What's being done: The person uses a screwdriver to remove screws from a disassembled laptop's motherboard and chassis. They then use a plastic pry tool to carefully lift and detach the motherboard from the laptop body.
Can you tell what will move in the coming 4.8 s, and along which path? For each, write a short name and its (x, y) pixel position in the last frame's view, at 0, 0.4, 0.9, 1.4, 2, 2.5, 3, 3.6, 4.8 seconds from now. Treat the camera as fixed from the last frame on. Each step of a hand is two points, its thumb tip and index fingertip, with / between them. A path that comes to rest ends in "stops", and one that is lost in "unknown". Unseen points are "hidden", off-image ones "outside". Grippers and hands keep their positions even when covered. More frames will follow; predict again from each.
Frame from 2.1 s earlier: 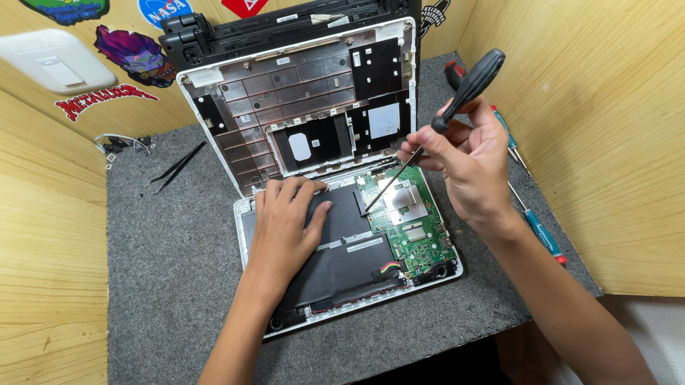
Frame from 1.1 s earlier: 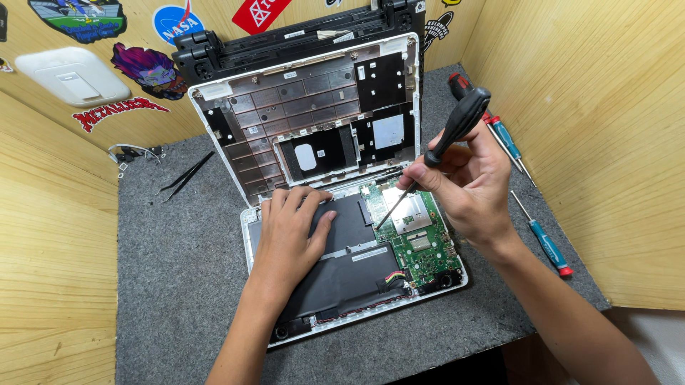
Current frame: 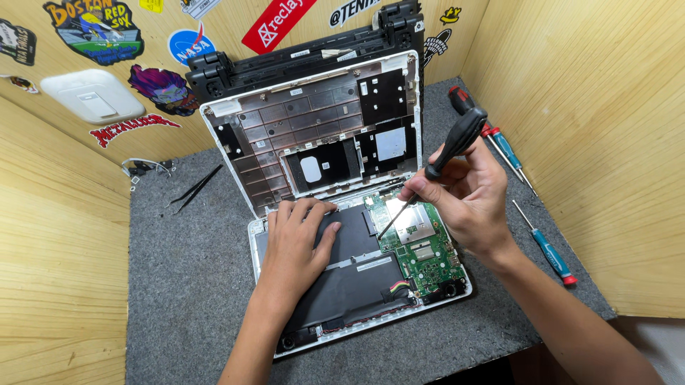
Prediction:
black-handled screwdriver: (433, 171) (434, 170) (435, 170) (435, 175) (435, 177) (430, 180) (403, 197) (399, 168) (381, 182)
left hand: (336, 225)/(336, 210) (337, 225)/(337, 209) (337, 225)/(337, 208) (337, 225)/(337, 208) (337, 224)/(336, 210) (336, 224)/(336, 209) (327, 206)/(335, 198) (406, 148)/(420, 129) (391, 148)/(388, 139)
right hand: (412, 178)/(431, 158) (412, 178)/(430, 160) (413, 179)/(431, 159) (412, 183)/(432, 162) (415, 184)/(430, 166) (408, 190)/(424, 172) (386, 201)/(404, 183) (392, 197)/(410, 181) (387, 182)/(407, 196)

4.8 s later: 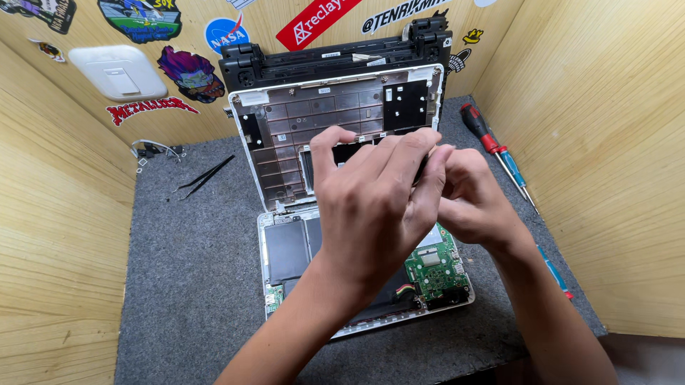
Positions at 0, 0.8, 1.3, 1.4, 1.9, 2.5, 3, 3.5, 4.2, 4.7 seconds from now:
black-handled screwdriver: (417, 182) (415, 188) (402, 183) (417, 178) (416, 191) (421, 184) (413, 172) (427, 182) (433, 184) (432, 189)
left hand: (442, 148)/(437, 140) (436, 156)/(465, 143) (419, 152)/(422, 150) (447, 158)/(432, 156) (422, 169)/(464, 146) (432, 153)/(462, 117) (449, 154)/(455, 143) (460, 175)/(455, 155) (468, 193)/(437, 173) (472, 190)/(441, 167)
right hand: (416, 184)/(435, 199) (420, 191)/(409, 179) (391, 196)/(418, 179) (397, 184)/(409, 176) (408, 197)/(388, 196) (430, 182)/(406, 174) (414, 191)/(398, 171) (416, 196)/(421, 174) (423, 200)/(434, 188) (413, 205)/(421, 194)

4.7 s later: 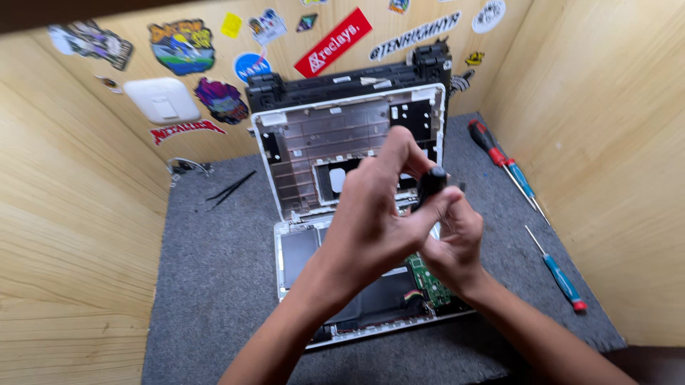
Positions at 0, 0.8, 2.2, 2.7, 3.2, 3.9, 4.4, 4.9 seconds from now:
black-handled screwdriver: (425, 199) (421, 189) (573, 141) (490, 156) (427, 157) (433, 152) (433, 152) (404, 132)
left hand: (453, 196)/(424, 176) (436, 186)/(430, 154) (483, 228)/(486, 218) (426, 215)/(435, 208) (373, 216)/(380, 213) (374, 217)/(379, 214) (448, 119)/(477, 110) (441, 108)/(402, 117)
right hand: (413, 217)/(419, 206) (399, 224)/(392, 210) (535, 148)/(545, 133) (458, 179)/(460, 170) (404, 176)/(404, 169) (410, 173)/(411, 168) (410, 188)/(415, 195) (405, 146)/(416, 119)

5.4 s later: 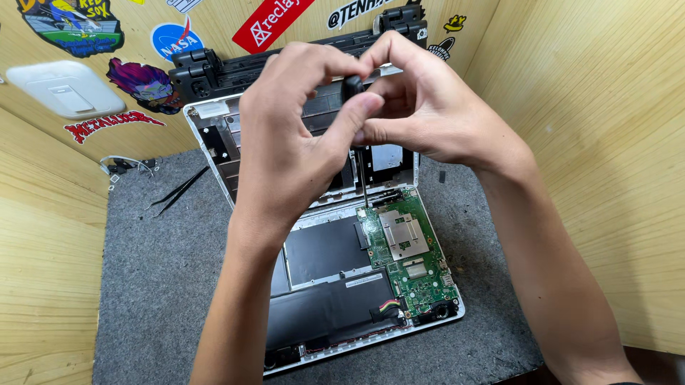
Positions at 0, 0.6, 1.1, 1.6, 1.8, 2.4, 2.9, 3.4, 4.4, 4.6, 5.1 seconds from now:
black-handled screwdriver: (355, 120) (361, 128) (375, 132) (382, 122) (385, 125) (371, 139) (377, 141) (368, 146) (474, 60) (493, 51) (580, 14)
left hand: (372, 98)/(364, 78) (417, 111)/(341, 118) (388, 121)/(408, 94) (387, 114)/(401, 59) (405, 124)/(401, 98) (422, 114)/(393, 111) (423, 125)/(357, 112) (433, 128)/(353, 129) (396, 197)/(387, 171) (403, 180)/(389, 196) (470, 218)/(469, 199)
right hand: (347, 130)/(365, 85) (386, 136)/(388, 105) (368, 148)/(348, 106) (379, 136)/(380, 138) (367, 146)/(342, 132) (370, 159)/(414, 148) (375, 162)/(393, 148) (377, 161)/(404, 157) (449, 74)/(440, 74) (468, 57)/(457, 62) (548, 23)/(531, 17)

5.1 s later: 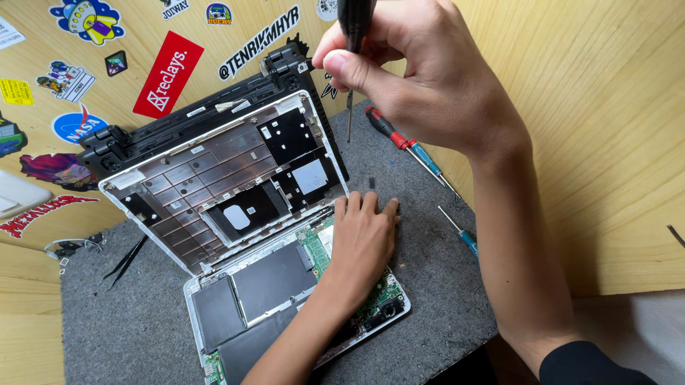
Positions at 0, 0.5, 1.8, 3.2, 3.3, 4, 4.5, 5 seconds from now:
black-handled screwdriver: (353, 51) (325, 88) (310, 134) (338, 151) (345, 146) (320, 145) (323, 134) (314, 139)
left hand: (396, 217)/(392, 200) (341, 192)/(335, 168) (338, 190)/(344, 189) (348, 195)/(341, 200) (349, 192)/(342, 200) (341, 188)/(335, 191) (337, 184)/(339, 185) (333, 183)/(336, 192)
right hand: (333, 63)/(318, 61) (294, 102)/(304, 88) (292, 152)/(299, 141) (312, 158)/(316, 142) (322, 149)/(328, 120) (313, 159)/(319, 158) (318, 151)/(314, 153) (319, 155)/(316, 158)

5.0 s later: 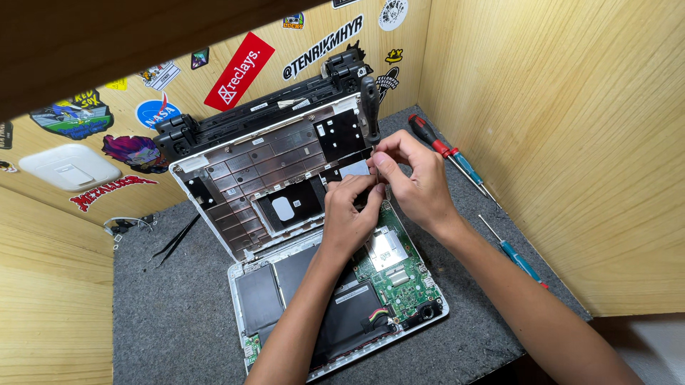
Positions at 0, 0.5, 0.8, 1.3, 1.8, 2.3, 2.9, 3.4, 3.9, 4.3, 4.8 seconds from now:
black-handled screwdriver: (374, 138) (383, 135) (366, 138) (426, 101) (465, 111) (448, 109) (424, 149) (478, 222) (480, 226) (469, 230) (446, 252)
left hand: (383, 182)/(386, 191) (383, 186)/(381, 191) (382, 183)/(374, 192) (383, 196)/(387, 181) (420, 205)/(411, 204) (378, 184)/(380, 174) (399, 208)/(406, 197) (408, 217)/(411, 213) (406, 218)/(410, 212) (404, 217)/(409, 211) (441, 227)/(491, 213)
right hand: (377, 153)/(373, 156) (369, 160)/(367, 157) (370, 168)/(367, 167) (406, 135)/(399, 131) (428, 127)/(424, 121) (424, 129)/(415, 138) (408, 180)/(404, 172) (450, 246)/(453, 239) (450, 249)/(452, 243) (443, 254)/(445, 246) (432, 274)/(435, 257)

